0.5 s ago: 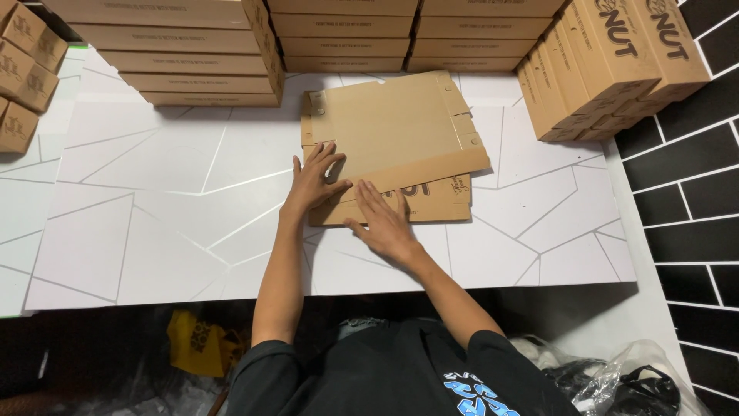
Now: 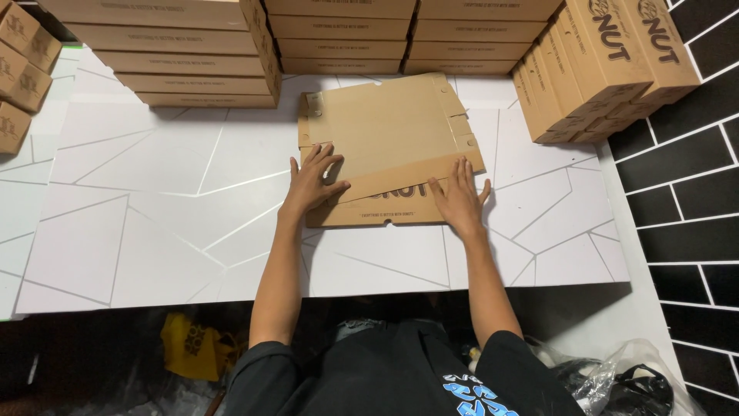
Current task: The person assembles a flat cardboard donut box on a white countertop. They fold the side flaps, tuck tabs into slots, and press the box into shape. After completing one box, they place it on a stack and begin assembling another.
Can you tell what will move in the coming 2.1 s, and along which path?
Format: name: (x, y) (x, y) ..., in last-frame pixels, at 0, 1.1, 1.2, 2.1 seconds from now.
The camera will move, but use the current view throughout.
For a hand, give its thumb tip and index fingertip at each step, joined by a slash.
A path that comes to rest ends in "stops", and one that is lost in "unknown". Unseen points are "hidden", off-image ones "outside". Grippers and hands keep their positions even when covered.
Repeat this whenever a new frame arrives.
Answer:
right hand: (430, 176)/(455, 162) (433, 176)/(457, 163) (411, 182)/(436, 165) (447, 172)/(468, 161)

